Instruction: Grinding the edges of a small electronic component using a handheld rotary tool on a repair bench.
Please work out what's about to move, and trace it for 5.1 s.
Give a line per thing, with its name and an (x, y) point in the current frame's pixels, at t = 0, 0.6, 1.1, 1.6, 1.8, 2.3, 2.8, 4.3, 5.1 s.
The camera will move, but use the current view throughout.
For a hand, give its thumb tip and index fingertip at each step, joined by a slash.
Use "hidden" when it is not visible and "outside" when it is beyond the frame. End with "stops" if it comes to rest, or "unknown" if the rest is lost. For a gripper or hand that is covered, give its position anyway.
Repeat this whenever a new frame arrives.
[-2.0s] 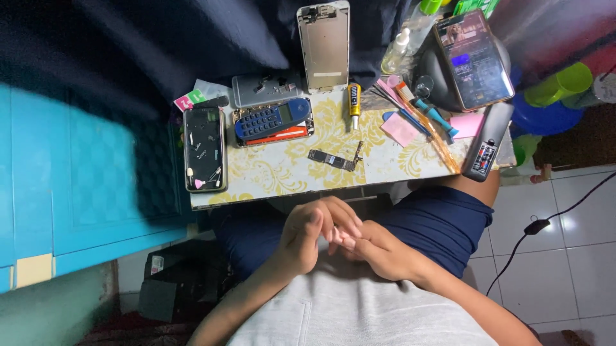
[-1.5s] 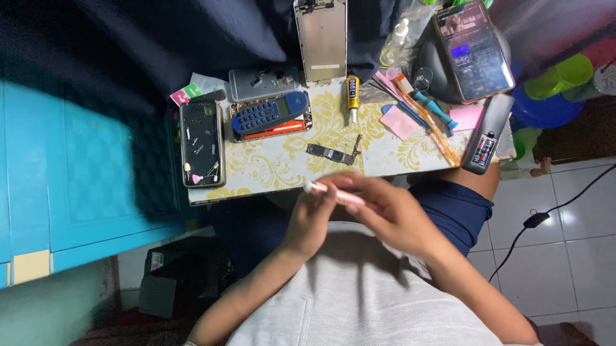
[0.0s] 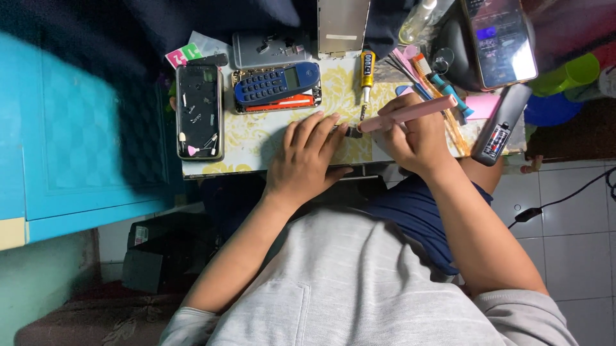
pink handheld rotary tool: (408, 113) (388, 107) (392, 107) (391, 107) (395, 105) (393, 106) (413, 96) (404, 97) (407, 94)
right hand: (389, 119)/(381, 108) (371, 116)/(365, 111) (373, 113)/(370, 109) (374, 115)/(370, 112) (377, 111)/(373, 109) (376, 112)/(375, 109) (417, 95)/(398, 101) (393, 83)/(382, 107) (399, 77)/(385, 102)

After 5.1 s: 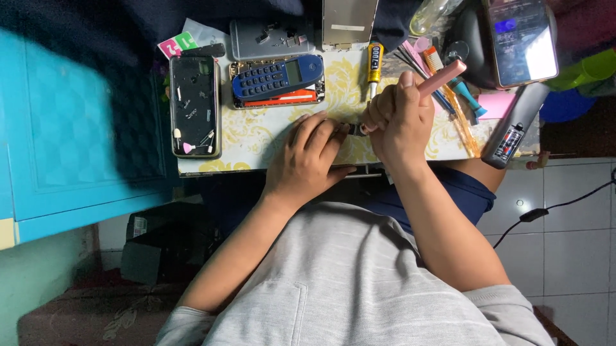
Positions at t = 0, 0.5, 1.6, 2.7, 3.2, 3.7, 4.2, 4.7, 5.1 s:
left hand: (358, 164)/(346, 131) (357, 165)/(346, 130) (361, 167)/(341, 135) (361, 167)/(344, 131) (358, 161)/(358, 136) (356, 151)/(367, 139) (355, 155)/(364, 141) (352, 155)/(363, 142) (354, 160)/(364, 142)
right hand: (409, 74)/(393, 101) (406, 75)/(392, 100) (403, 79)/(399, 106) (409, 78)/(402, 105) (411, 79)/(406, 106) (413, 75)/(408, 101) (417, 72)/(407, 101) (419, 75)/(410, 99) (420, 78)/(410, 115)

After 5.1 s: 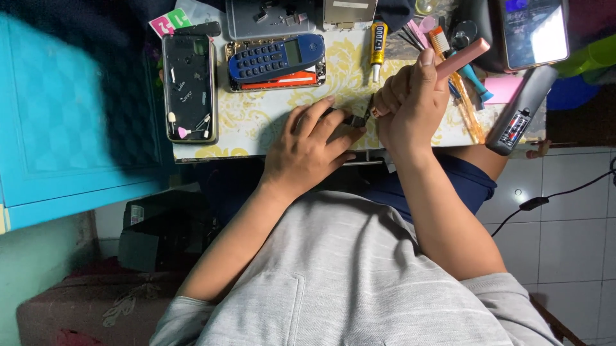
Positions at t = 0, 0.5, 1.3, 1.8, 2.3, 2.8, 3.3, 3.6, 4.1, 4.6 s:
pink handheld rotary tool: (432, 77) (435, 73) (442, 74) (445, 74) (481, 88) (287, 172) (250, 207) (269, 217) (280, 187) (329, 192)
small phone circuit board: (353, 120) (352, 122) (352, 125) (352, 125) (347, 115) (338, 111) stops
left hand: (355, 146)/(366, 126) (353, 144)/(362, 131) (351, 139)/(354, 135) (350, 138)/(358, 134) (351, 150)/(359, 128) (268, 154)/(276, 141) (254, 195)/(257, 176) (269, 217)/(280, 200) (272, 190)/(297, 188) (310, 208)/(318, 188)
right hand: (427, 57)/(414, 98) (435, 54)/(417, 83) (447, 56)/(424, 79) (448, 58)/(426, 83) (497, 81)/(474, 74) (327, 186)/(317, 172) (425, 29)/(427, 35) (427, 25)/(435, 36) (312, 176)/(301, 172) (323, 182)/(333, 209)

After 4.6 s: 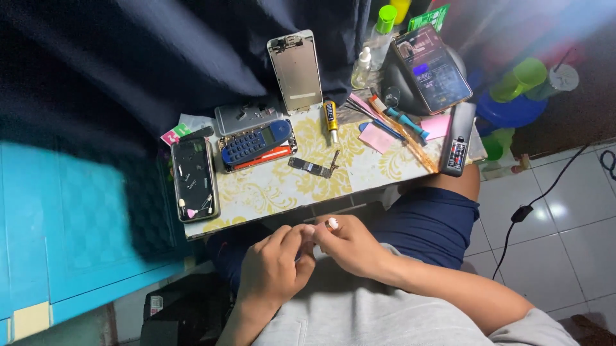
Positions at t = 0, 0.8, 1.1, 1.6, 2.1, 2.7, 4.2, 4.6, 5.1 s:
pink handheld rotary tool: (316, 234) (267, 221) (312, 231) (321, 229) (325, 243) (325, 221) (402, 108) (404, 109) (394, 110)
small translucent pink cap: hidden hidden hidden (328, 201) (330, 207) (333, 198) (381, 90) (388, 87) (375, 90)
left hand: (302, 251)/(306, 232) (264, 222)/(281, 227) (307, 233)/(324, 241) (316, 232)/(329, 245) (321, 237)/(336, 255) (317, 226)/(337, 235) (301, 224)/(311, 256) (308, 223)/(318, 250) (306, 226)/(321, 246)
right hand: (308, 226)/(323, 249) (295, 275)/(318, 253) (350, 177)/(323, 177) (328, 202)/(331, 201) (334, 230)/(333, 222) (326, 231)/(316, 209) (408, 118)/(411, 118) (409, 120)/(411, 113) (399, 119)/(401, 117)

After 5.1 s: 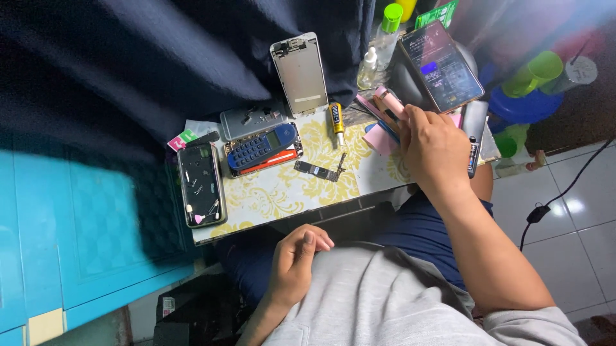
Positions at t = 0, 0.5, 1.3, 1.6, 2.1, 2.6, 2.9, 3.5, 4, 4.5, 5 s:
pink handheld rotary tool: (401, 111) (397, 114) (404, 108) (403, 111) (390, 101) (397, 105) (389, 97) (402, 107) (438, 159) (574, 315) (602, 337)
small translucent pink cap: (381, 91) (374, 96) (387, 90) (384, 92) (383, 92) (383, 91) (384, 91) (390, 95) (426, 134) outside outside
left hand: (311, 233)/(327, 252) (312, 236)/(329, 251) (313, 240)/(331, 255) (308, 241)/(329, 254) (297, 236)/(309, 213) (318, 231)/(323, 218) (318, 236)/(324, 222) (288, 240)/(295, 225) (349, 249)/(353, 234) (591, 297)/(594, 303) outside
right hand: (407, 120)/(409, 118) (402, 121)/(403, 115) (414, 123)/(410, 119) (399, 130)/(406, 126) (398, 120)/(387, 97) (379, 129)/(390, 129) (378, 114)/(384, 128) (388, 123)/(409, 119) (435, 170)/(454, 143) (560, 337)/outside outside

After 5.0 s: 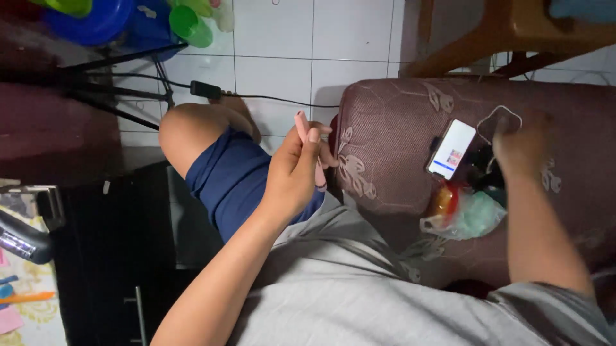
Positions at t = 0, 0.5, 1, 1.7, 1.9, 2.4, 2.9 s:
pink handheld rotary tool: (311, 149) (290, 155) (291, 197) (158, 230) (119, 243) (261, 299) (170, 345)
small translucent pink cap: (321, 186) (303, 192) (275, 215) (225, 255) (189, 263) hidden hidden
white USB cable: (501, 108) (502, 111) (570, 70) outside outside outside outside
left hand: (312, 130)/(331, 133) (287, 136)/(307, 136) (299, 199)/(328, 181) (106, 216)/(135, 185) (93, 224)/(103, 206) (254, 302)/(256, 299) (171, 337)/(177, 322)
right hand: (504, 116)/(526, 111) (554, 117)/(552, 131) outside/(601, 56) (316, 256)/(323, 252) (350, 242)/(346, 248) (225, 232)/(231, 241) (160, 256)/(171, 248)

